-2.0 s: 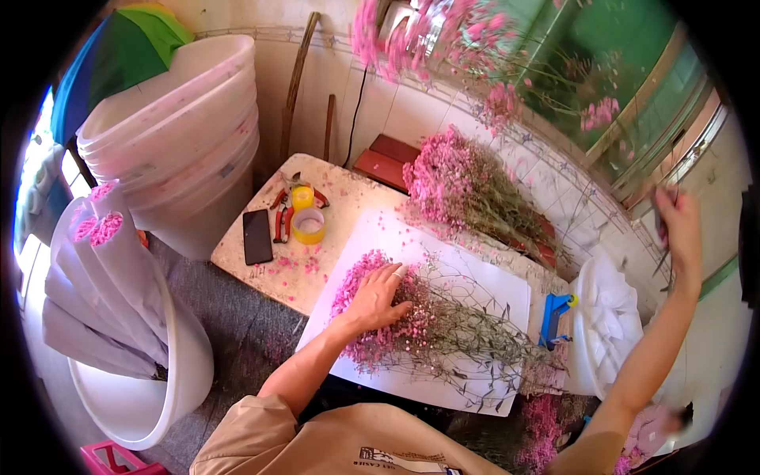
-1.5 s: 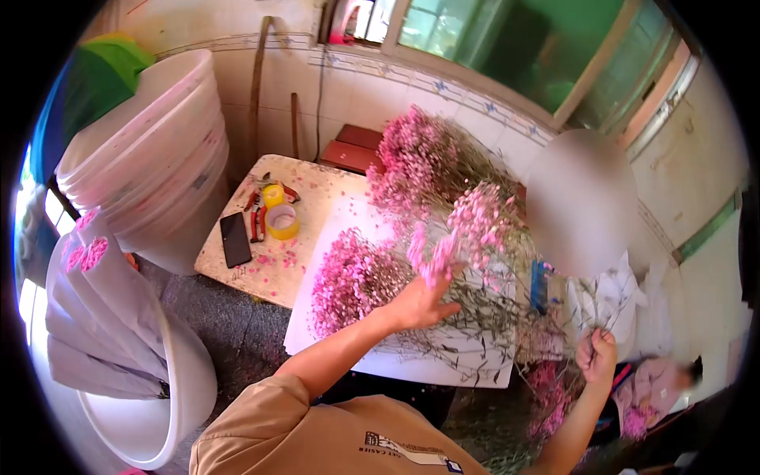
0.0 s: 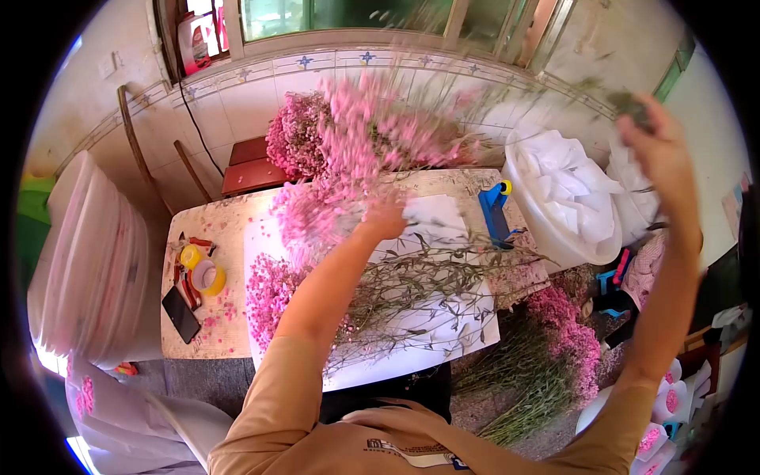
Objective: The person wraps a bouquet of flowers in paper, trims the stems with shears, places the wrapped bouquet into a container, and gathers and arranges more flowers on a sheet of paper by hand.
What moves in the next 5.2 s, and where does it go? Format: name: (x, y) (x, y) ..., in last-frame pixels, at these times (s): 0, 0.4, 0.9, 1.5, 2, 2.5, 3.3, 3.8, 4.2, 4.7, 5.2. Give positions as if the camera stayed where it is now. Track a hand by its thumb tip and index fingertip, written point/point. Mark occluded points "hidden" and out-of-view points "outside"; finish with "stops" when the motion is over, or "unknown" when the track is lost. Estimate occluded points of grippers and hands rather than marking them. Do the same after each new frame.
pink baby's breath sprig: (445, 125) (486, 63) (423, 313) (388, 352) (351, 280) (325, 290) hidden hidden hidden hidden hidden
pink baby's breath sprig: hidden (337, 224) (337, 224) (337, 224) (337, 224) (337, 224) (333, 220) (389, 119) (366, 130) (321, 280) (343, 268)
left hand: (405, 223)/(408, 196) (457, 241)/(445, 178) (417, 329)/(420, 311) (379, 385)/(380, 345) (271, 367)/(270, 357) (342, 385)/(356, 362) (330, 323)/(338, 295) (331, 352)/(336, 309) (345, 354)/(337, 315) (306, 347)/(299, 332) (256, 351)/(244, 335)
right hand: (617, 129)/(614, 109) (584, 296)/(585, 290) (468, 411)/(471, 384) (434, 377)/(432, 359) (427, 301)/(410, 275) (381, 304)/(357, 287) (409, 216)/(406, 208) (549, 52)/(546, 55) (520, 130)/(519, 135) (413, 263)/(417, 271) (409, 270)/(411, 270)

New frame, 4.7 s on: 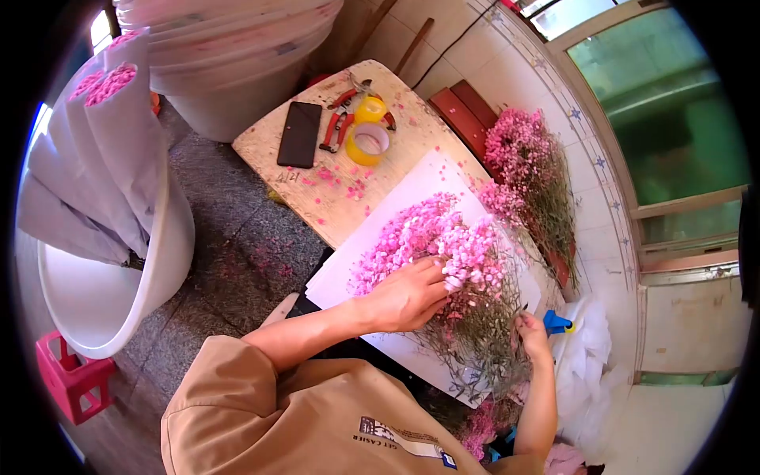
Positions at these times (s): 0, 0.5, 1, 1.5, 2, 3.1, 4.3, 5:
pink baby's breath sprig: (481, 273) (480, 273) (480, 279) (486, 288) hidden hidden hidden hidden
left hand: (438, 313)/(444, 296) (443, 294)/(463, 277) (458, 289)/(468, 259) (458, 290)/(470, 263) (455, 287)/(468, 261) (451, 258)/(475, 229) (464, 286)/(474, 262) (463, 285)/(474, 261)
right hand: (515, 319)/(511, 326) (511, 321)/(509, 321) (510, 329)/(508, 327) (518, 344)/(520, 344) (454, 332)/(487, 294) (439, 320)/(452, 281) (501, 367)/(527, 341) (546, 268)/(553, 256)

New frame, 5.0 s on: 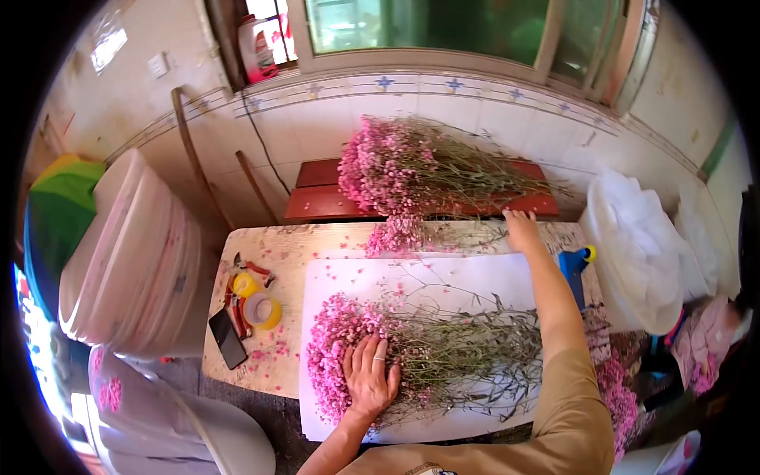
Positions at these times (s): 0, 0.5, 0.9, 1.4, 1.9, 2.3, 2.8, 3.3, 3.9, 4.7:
pink baby's breath sprig: (427, 235) (463, 198) (348, 359) (351, 392) (332, 349) (338, 372) hidden hidden hidden hidden
left hand: (396, 365)/(384, 340) (393, 367)/(378, 345) (340, 415)/(341, 352) (373, 403)/(365, 380) (360, 401)/(351, 376) (362, 424)/(357, 402) (374, 379)/(350, 353) (297, 365)/(295, 356) (270, 370)/(266, 362) (283, 341)/(263, 328)
right hand: (514, 230)/(509, 212) (600, 142)/(603, 146) (572, 336)/(574, 325) (418, 420)/(417, 347) (442, 343)/(424, 322) (408, 357)/(379, 345) (398, 365)/(375, 343) (377, 396)/(369, 357) (381, 395)/(372, 360) (383, 393)/(375, 362)

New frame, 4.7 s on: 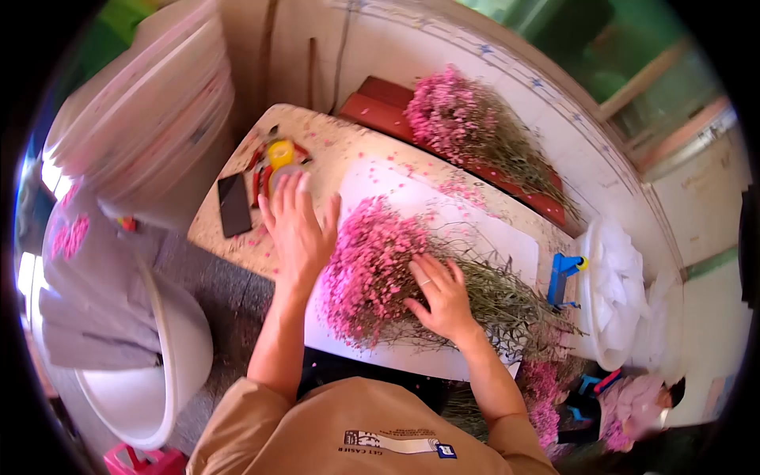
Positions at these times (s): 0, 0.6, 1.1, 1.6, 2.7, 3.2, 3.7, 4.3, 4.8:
pink baby's breath sprig: hidden hidden (493, 130) (509, 101) (556, 158) (464, 280) (405, 282) (388, 282) (401, 279)
left hand: (341, 207)/(326, 186) (433, 274)/(432, 242) (434, 267)/(429, 240) (433, 268)/(430, 239) (542, 349)/(567, 224) (471, 311)/(481, 252) (337, 290)/(340, 225) (407, 335)/(425, 306) (413, 322)/(426, 293)
right hand: (408, 300)/(415, 264) (511, 210)/(508, 194) (537, 161)/(539, 164) (542, 113)/(553, 95) (665, 355)/(673, 352) (517, 341)/(566, 287) (449, 310)/(435, 290) (417, 313)/(413, 299) (424, 332)/(418, 313)

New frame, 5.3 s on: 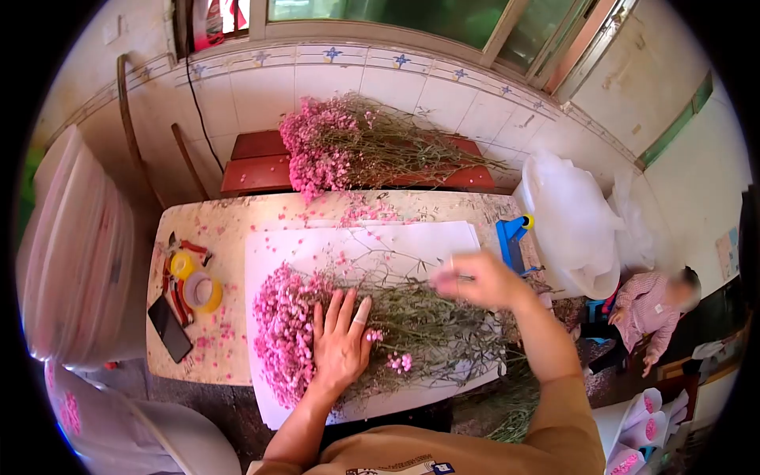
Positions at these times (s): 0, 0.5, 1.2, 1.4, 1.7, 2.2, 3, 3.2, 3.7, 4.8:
pink baby's breath sprig: (356, 170) (356, 170) (352, 166) (347, 133) (340, 173) (344, 173) (399, 369) (541, 296) (605, 370) (348, 361)
left hand: (370, 333)/(368, 300) (368, 331)/(368, 298) (368, 329)/(365, 297) (368, 331)/(366, 297) (368, 333)/(364, 301) (366, 334)/(363, 303) (424, 380)/(425, 336) (468, 393)/(487, 355) (485, 280)/(484, 258) (389, 388)/(363, 343)
right hand: (441, 294)/(436, 281) (441, 178)/(439, 171) (449, 177)/(450, 166) (452, 107)/(458, 110) (434, 205)/(434, 181) (451, 163)/(457, 165) (650, 292)/(644, 272) (720, 300)/(718, 277) unknown

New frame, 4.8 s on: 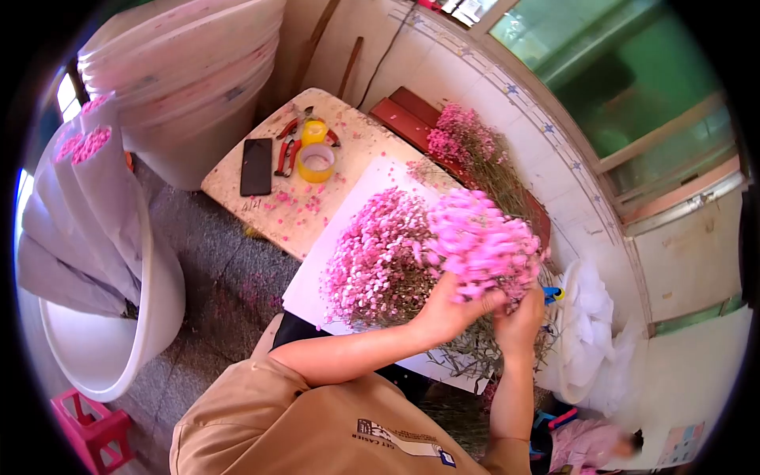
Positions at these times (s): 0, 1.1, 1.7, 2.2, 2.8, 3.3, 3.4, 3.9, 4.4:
pink baby's breath sprig: (487, 255) (408, 250) hidden hidden hidden hidden hidden hidden hidden
pink baby's breath sprig: (481, 157) (481, 157) (481, 157) (481, 157) (481, 157) (485, 161) (485, 162) (499, 156) (482, 162)
left hand: (498, 290)/(493, 255) (427, 285)/(434, 254) (425, 272)/(436, 240) (446, 273)/(455, 244) stops
right hand: (495, 299)/(530, 268) (437, 272)/(440, 263) (409, 307)/(430, 275) (524, 270)/(523, 257) (520, 243)/(524, 233) (534, 246)/(535, 244) (540, 240)/(540, 240) (568, 214)/(571, 212) (533, 233)/(536, 235)

